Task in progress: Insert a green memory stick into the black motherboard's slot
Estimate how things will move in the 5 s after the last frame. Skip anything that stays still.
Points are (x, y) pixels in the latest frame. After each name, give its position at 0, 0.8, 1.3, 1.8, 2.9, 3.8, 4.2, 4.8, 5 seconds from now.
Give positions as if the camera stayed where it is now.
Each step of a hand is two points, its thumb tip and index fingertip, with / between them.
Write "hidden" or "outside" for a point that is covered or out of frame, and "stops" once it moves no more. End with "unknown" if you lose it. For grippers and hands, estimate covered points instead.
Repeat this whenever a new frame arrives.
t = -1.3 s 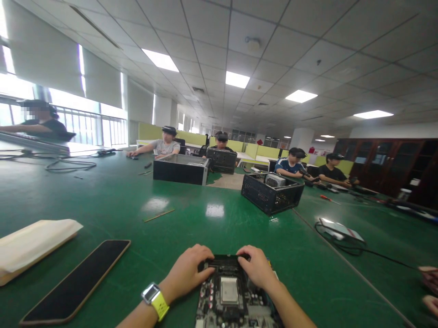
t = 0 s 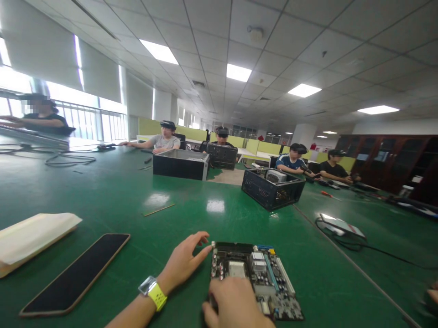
black motherboard: (251, 277) (242, 282) (237, 292) (237, 292) (238, 292) (237, 291) (238, 292) (241, 292) (243, 291)
green memory stick: (234, 245) (224, 247) (226, 253) stops
left hand: (209, 248)/(210, 238) (213, 260)/(216, 246) (208, 264)/(213, 260) (209, 262)/(212, 258) (209, 262)/(213, 258) (210, 262)/(212, 260) (209, 262)/(211, 261) (205, 246)/(209, 243) (204, 245)/(208, 243)
right hand: (207, 303)/(215, 298) (232, 256)/(230, 249) (242, 253)/(239, 253) (241, 254)/(238, 254) (241, 253)/(238, 255) (240, 253)/(237, 254) (240, 253)/(236, 253) (204, 293)/(209, 292) outside/(195, 327)

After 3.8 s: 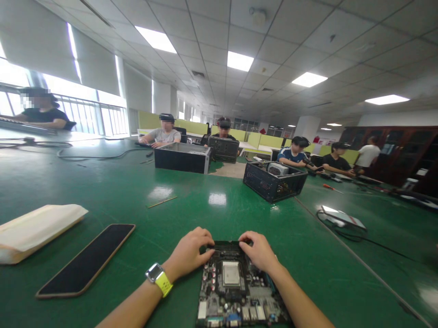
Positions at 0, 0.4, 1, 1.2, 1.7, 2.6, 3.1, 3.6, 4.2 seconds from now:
black motherboard: (240, 278) (240, 278) (244, 279) (245, 278) (274, 236) (244, 272) stops
left hand: (213, 251)/(215, 250) (212, 251)/(214, 250) (207, 236)/(211, 233) (207, 235)/(210, 233) (207, 235)/(210, 234) (216, 258)/(222, 243) stops
right hand: (242, 243)/(239, 244) (242, 243)/(238, 243) (207, 280)/(213, 279) (188, 324)/(200, 309) (251, 245)/(250, 248) (244, 242)/(240, 236) (247, 239)/(243, 239) stops

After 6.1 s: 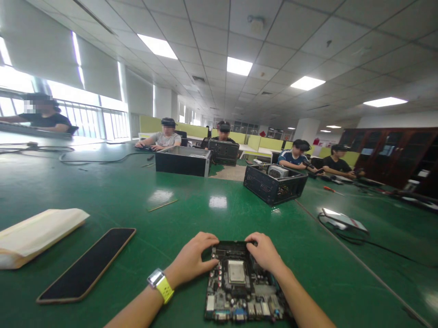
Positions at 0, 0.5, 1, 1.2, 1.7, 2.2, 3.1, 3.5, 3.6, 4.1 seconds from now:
black motherboard: (245, 276) (246, 277) (246, 277) (246, 276) (246, 276) (246, 277) (246, 277) (246, 277) (246, 277) (271, 249)
left hand: (217, 261)/(222, 245) (217, 262)/(222, 246) (217, 262)/(222, 245) (217, 262)/(222, 244) (217, 262)/(221, 243) (218, 263)/(221, 243) (217, 262)/(221, 244) (213, 250)/(217, 238) (208, 241)/(211, 234) (207, 239)/(209, 236)
right hand: (250, 245)/(244, 244) (254, 243)/(246, 242) (256, 242)/(249, 243) (256, 243)/(249, 243) (254, 243)/(250, 244) (254, 243)/(249, 244) (253, 243)/(249, 243) (247, 238)/(245, 238) (229, 254)/(232, 256) (241, 258)/(241, 259)

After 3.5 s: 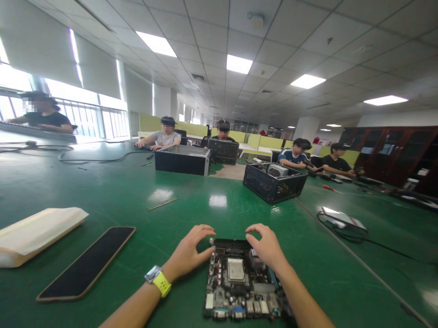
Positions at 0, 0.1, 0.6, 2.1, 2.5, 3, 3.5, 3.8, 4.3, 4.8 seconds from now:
black motherboard: (245, 275) (245, 275) (270, 247) (241, 282) (241, 282) (241, 282) (242, 282) (247, 282) (285, 239) (247, 269)
left hand: (213, 248)/(216, 237) (208, 240)/(211, 233) (206, 238)/(208, 235) (215, 260)/(219, 248) (214, 261)/(218, 248) (214, 260)/(219, 248) (213, 256)/(218, 249) (209, 244)/(213, 243) (210, 245)/(213, 244) (214, 255)/(218, 248)
right hand: (247, 237)/(244, 237) (229, 253)/(231, 254) (241, 257)/(240, 258) (250, 246)/(247, 247) (250, 245)/(245, 245) (251, 246)/(246, 247) (247, 243)/(244, 245) (192, 317)/(207, 302) (259, 242)/(258, 244) (234, 251)/(230, 255)

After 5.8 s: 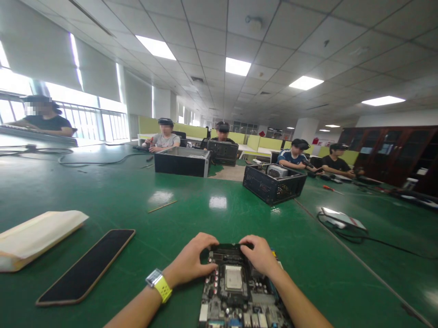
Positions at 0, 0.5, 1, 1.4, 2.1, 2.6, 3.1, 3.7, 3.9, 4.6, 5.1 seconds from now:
black motherboard: (242, 283) (242, 284) (243, 283) (242, 283) (242, 283) (242, 282) (251, 284) (286, 240) (277, 247) (247, 280) (246, 283)
green memory stick: (231, 246) (231, 247) (231, 245) (231, 247) (231, 246) (231, 247) (263, 224) (263, 224) (263, 224) (233, 245) (234, 247)
left hand: (215, 266)/(221, 248) (215, 267)/(220, 251) (216, 267)/(221, 250) (216, 267)/(221, 250) (216, 266)/(220, 251) (215, 266)/(220, 252) (213, 254)/(216, 250) (211, 247)/(214, 244) (212, 249)/(215, 246) (216, 272)/(224, 253) (216, 273)/(225, 247)
right hand: (244, 247)/(238, 247) (244, 248)/(238, 246) (247, 249)/(241, 248) (248, 248)/(242, 248) (248, 246)/(242, 248) (246, 248)/(241, 248) (201, 307)/(211, 295) (262, 246)/(263, 248) (248, 262)/(252, 262) (249, 248)/(245, 246) (252, 248)/(247, 250)

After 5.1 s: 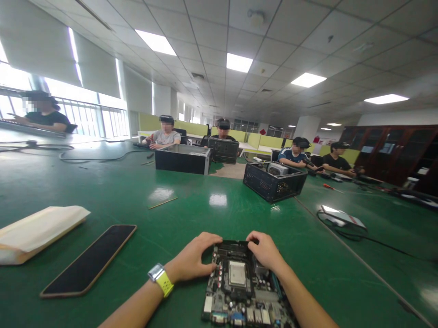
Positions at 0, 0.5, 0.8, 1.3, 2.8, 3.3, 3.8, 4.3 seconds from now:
black motherboard: (246, 279) (246, 279) (245, 279) (246, 280) (246, 279) (246, 279) (251, 279) (257, 273)
left hand: (216, 268)/(225, 243) (218, 269)/(225, 243) (217, 267)/(224, 243) (217, 266)/(225, 244) (218, 262)/(223, 243) (219, 262)/(224, 244) (212, 239)/(214, 235) (212, 238)/(214, 237)
right hand: (252, 244)/(247, 246) (252, 244)/(247, 246) (253, 244)/(247, 247) (253, 245)/(248, 247) (250, 244)/(246, 246) (249, 244)/(245, 245) (205, 296)/(217, 289) (214, 303)/(218, 299)

